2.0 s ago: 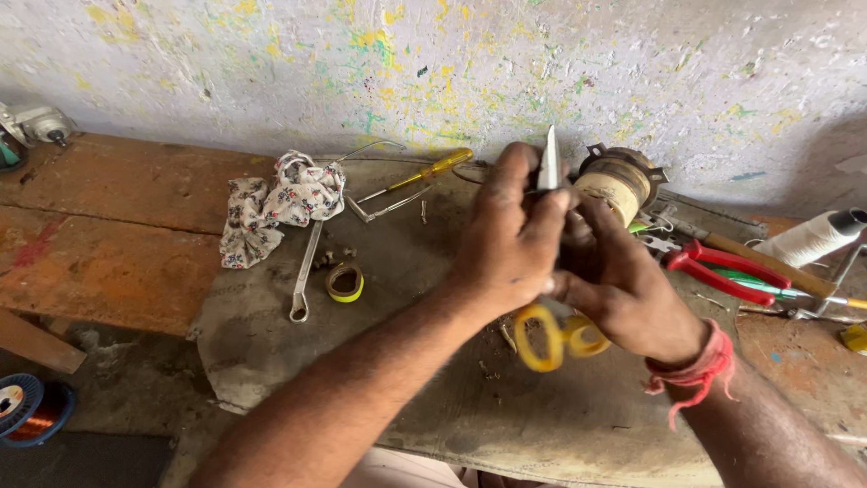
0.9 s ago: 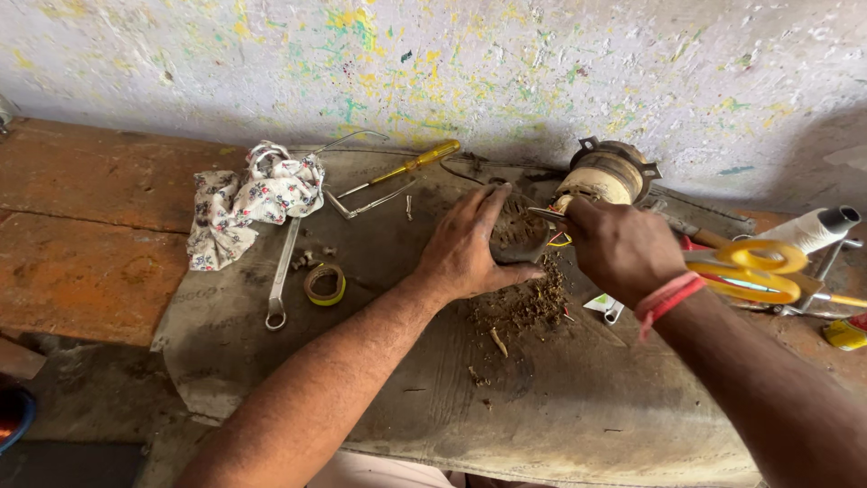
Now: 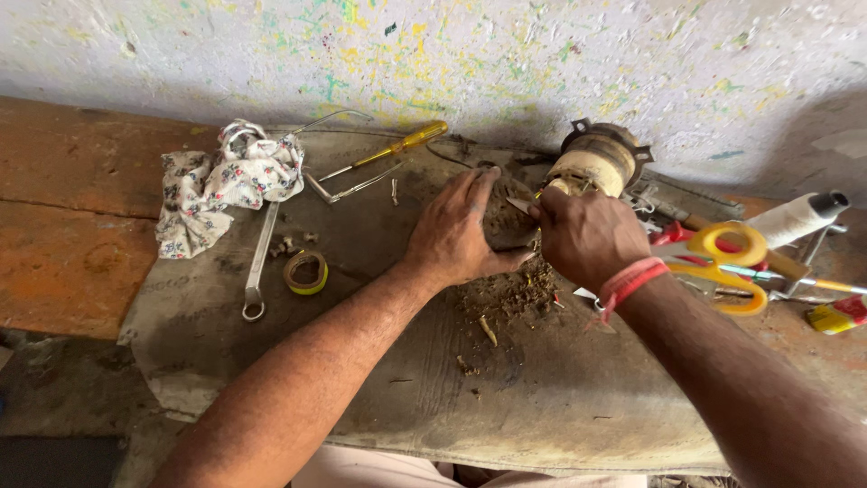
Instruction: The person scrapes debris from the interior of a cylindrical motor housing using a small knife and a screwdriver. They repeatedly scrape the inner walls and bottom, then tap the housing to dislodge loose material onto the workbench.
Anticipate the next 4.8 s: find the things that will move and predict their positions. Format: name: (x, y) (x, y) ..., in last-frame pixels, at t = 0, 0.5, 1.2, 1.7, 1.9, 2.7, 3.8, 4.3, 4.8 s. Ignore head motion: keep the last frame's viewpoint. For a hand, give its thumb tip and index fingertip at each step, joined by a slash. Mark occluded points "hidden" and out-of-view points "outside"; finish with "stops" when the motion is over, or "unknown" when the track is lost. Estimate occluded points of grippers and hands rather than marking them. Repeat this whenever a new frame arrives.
yellow-handled scissors: (675, 255) (679, 257) (676, 288) (675, 304) (676, 279) (679, 283) (681, 266) (699, 254) (694, 247)
right hand: (541, 209)/(555, 224) (543, 207)/(557, 223) (541, 233)/(557, 234) (539, 237)/(559, 244) (539, 214)/(555, 221) (537, 226)/(558, 235) (543, 222)/(564, 238) (559, 213)/(579, 224) (556, 207)/(573, 219)

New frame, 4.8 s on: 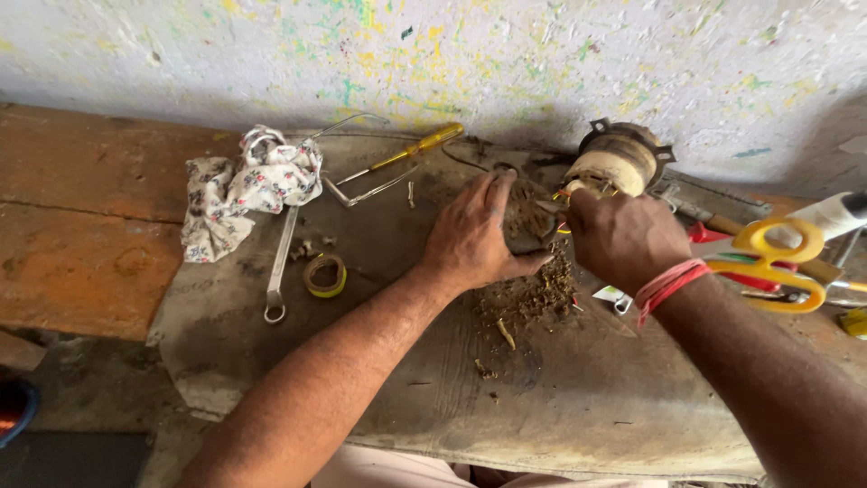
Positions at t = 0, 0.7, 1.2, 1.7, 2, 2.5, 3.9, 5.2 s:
yellow-handled scissors: (718, 252) (710, 269) (689, 236) (693, 231) (708, 254) (701, 256) (699, 261) (708, 256)
right hand: (572, 211)/(590, 223) (564, 239)/(582, 234) (556, 198)/(569, 212) (555, 203)/(561, 196) (564, 232)/(577, 231) (561, 230)/(574, 238) (554, 223)/(566, 226) (563, 218)/(579, 222)

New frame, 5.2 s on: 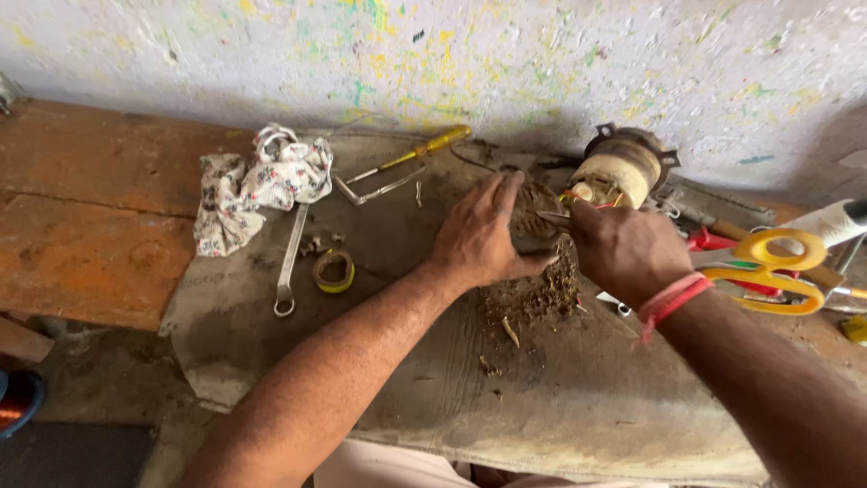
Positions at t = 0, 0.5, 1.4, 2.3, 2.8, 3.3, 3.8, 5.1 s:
yellow-handled scissors: (715, 260) (717, 277) (711, 286) (714, 273) (728, 273) (718, 249) (716, 235) (723, 305)
cylindrical vented motor housing: (534, 221) (534, 221) (539, 225) (536, 222) (538, 222) (536, 223) (536, 222) (515, 236)
left hand: (550, 265)/(514, 174) (553, 263)/(517, 174) (553, 264)/(517, 173) (555, 261)/(516, 172) (555, 262)/(514, 173) (555, 262)/(517, 172) (556, 260)/(517, 173) (547, 210)/(548, 191)
right hand: (571, 221)/(587, 226) (568, 238)/(580, 235) (568, 232)/(581, 238) (570, 230)/(583, 230) (573, 234)/(586, 230) (580, 216)/(592, 221) (585, 212)/(594, 210) (613, 286)/(622, 282)

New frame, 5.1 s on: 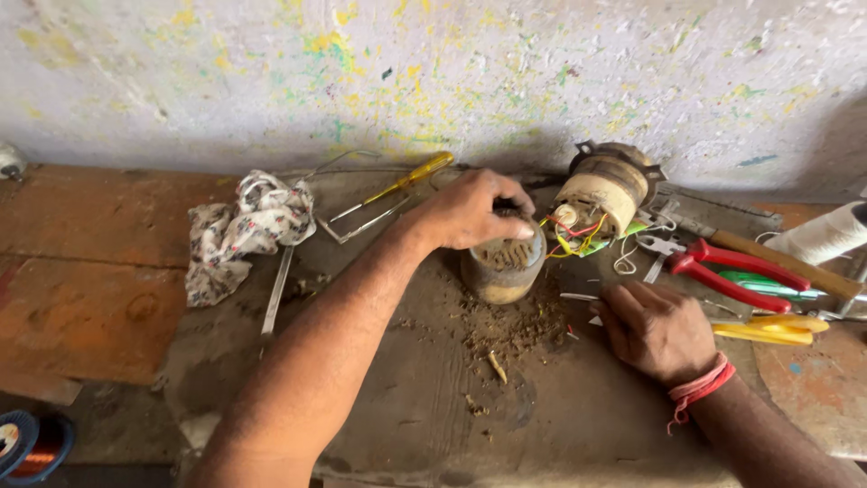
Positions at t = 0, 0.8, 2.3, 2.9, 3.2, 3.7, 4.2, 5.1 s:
yellow-handled scissors: (718, 323) (713, 310) (672, 276) (676, 283) (673, 262) (682, 261) stops
left hand: (526, 233)/(526, 212) (517, 188)/(503, 192) (490, 306)/(515, 203) (492, 309)/(513, 210) (491, 307)/(513, 210) (491, 307)/(510, 213) (494, 305)/(513, 210) (497, 306)/(512, 203)
right hand: (601, 308)/(610, 303) (593, 303)/(611, 304) (539, 244)/(547, 241) (542, 250)/(544, 253) (542, 236)/(547, 236) (554, 242)/(550, 234) (548, 237)/(548, 234) (551, 232)/(549, 218)

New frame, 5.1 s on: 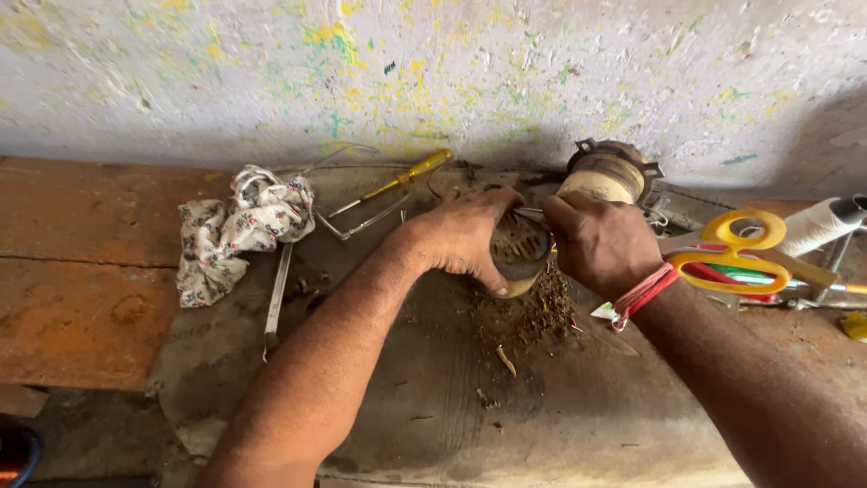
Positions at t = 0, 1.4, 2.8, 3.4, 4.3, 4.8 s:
yellow-handled scissors: (683, 245) (689, 266) (686, 278) (685, 242) (684, 246) (678, 247)
right hand: (554, 224)/(552, 211) (566, 231)/(559, 235) (556, 254)/(560, 255) (556, 218)/(558, 223) (559, 224)/(552, 217) (544, 226)/(552, 222)

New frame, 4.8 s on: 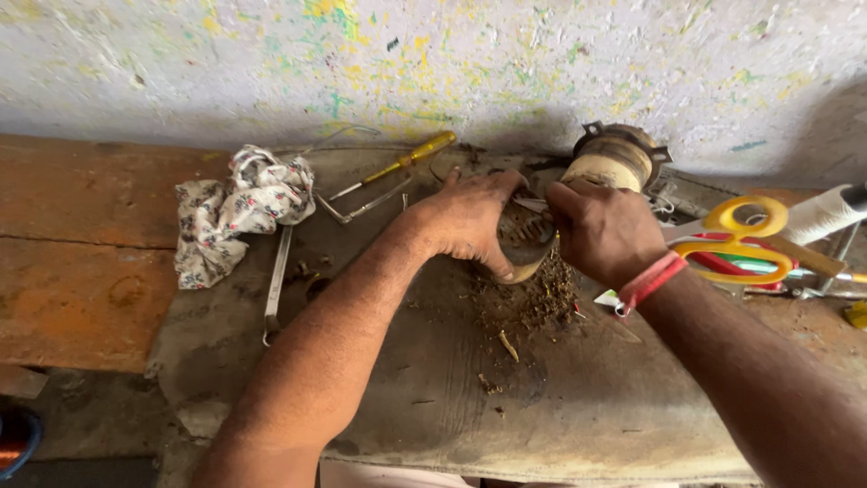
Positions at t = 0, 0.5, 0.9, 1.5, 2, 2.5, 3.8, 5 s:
yellow-handled scissors: (685, 236) (678, 238) (684, 249) (684, 232) (682, 232) (693, 238) (695, 282) (696, 286)
left hand: (504, 284)/(512, 188) (505, 284)/(516, 188) (502, 284)/(510, 195) (508, 280)/(515, 184) (505, 283)/(511, 185) (505, 284)/(513, 183) (541, 186)/(532, 184) (507, 281)/(528, 259)
right hand: (549, 213)/(557, 209) (548, 204)/(552, 201) (551, 212)/(554, 221) (552, 209)/(555, 200) (553, 201)/(560, 203) (559, 208)/(564, 217) (584, 277)/(599, 274) (580, 282)/(602, 278)

